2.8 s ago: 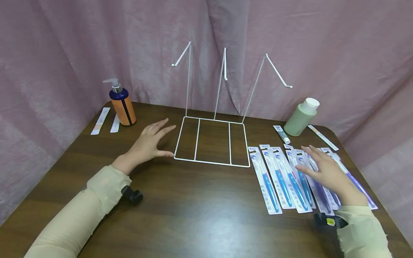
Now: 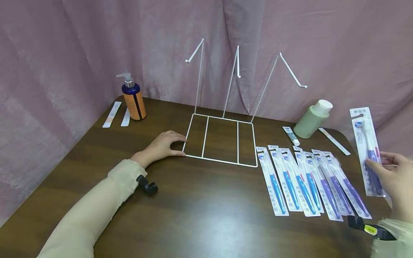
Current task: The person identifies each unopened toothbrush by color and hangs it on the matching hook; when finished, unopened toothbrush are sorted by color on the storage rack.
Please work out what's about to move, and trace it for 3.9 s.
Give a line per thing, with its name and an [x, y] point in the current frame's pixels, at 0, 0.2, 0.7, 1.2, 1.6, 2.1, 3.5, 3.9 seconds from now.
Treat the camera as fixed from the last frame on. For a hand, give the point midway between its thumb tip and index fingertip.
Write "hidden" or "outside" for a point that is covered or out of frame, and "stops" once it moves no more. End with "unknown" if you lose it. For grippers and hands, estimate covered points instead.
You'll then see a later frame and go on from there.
purple toothbrush in blister pack: [368, 152] [360, 137] [319, 120] [295, 120] [288, 113] [280, 99] [268, 83] [268, 83]
right hand: [367, 159] [362, 146] [318, 133] [296, 132] [287, 123] [279, 110] [281, 103] unknown

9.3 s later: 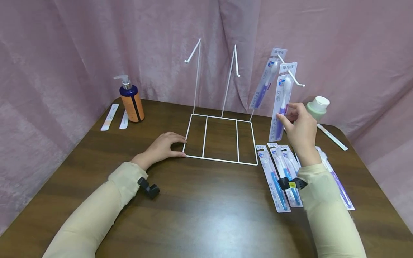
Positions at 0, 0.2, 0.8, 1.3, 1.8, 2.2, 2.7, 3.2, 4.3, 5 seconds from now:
purple toothbrush in blister pack: [282, 102] [279, 98] [273, 89] [269, 85] stops
purple toothbrush in blister pack: [335, 178] [335, 178] [335, 178] [335, 178] [335, 178] [335, 178] [335, 178] [335, 178] [332, 175] [339, 166]
right hand: [281, 110] [278, 106] [271, 96] [274, 95] [294, 102] [307, 120] [319, 144] [327, 164] [327, 171] [337, 164]

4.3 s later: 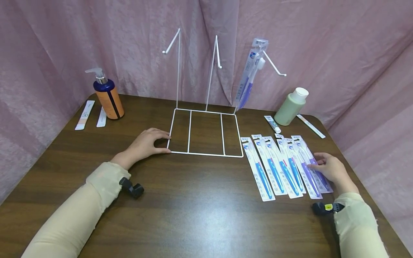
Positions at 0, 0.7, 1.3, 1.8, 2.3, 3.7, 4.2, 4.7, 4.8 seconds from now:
purple toothbrush in blister pack: [312, 163] [319, 155] [320, 128] [309, 109] [295, 105] [266, 94] [260, 87] [259, 83] [259, 83]
right hand: [308, 160] [317, 153] [321, 129] [311, 115] [297, 114] [264, 102] [258, 95] [256, 91] [256, 91]

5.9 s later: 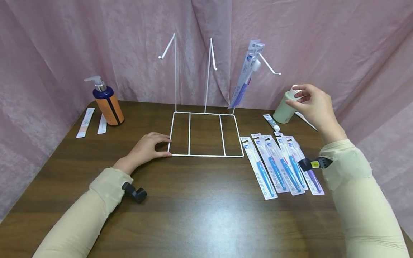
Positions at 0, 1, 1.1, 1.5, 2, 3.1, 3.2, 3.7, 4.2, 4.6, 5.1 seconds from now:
purple toothbrush in blister pack: [305, 164] [305, 164] [305, 164] [305, 164] [304, 166] [310, 165] [310, 164] [315, 139] [313, 117] [298, 105] [281, 107]
right hand: [287, 96] [304, 135] [305, 138] [305, 150] [300, 160] [308, 162] [308, 161] [314, 140] [313, 122] [299, 114] [283, 113]

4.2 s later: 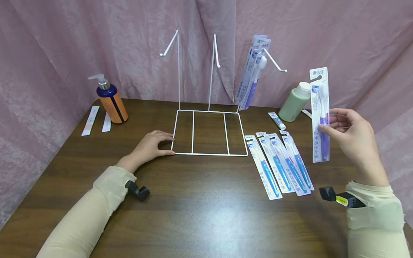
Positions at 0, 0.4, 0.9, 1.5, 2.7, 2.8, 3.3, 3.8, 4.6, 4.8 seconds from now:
purple toothbrush in blister pack: [321, 115] [305, 103] [287, 105] [272, 97] [259, 83] [258, 81] stops
right hand: [321, 120] [306, 112] [289, 111] [272, 105] [257, 91] [258, 90] [271, 89] [287, 100] [296, 125] [294, 130]

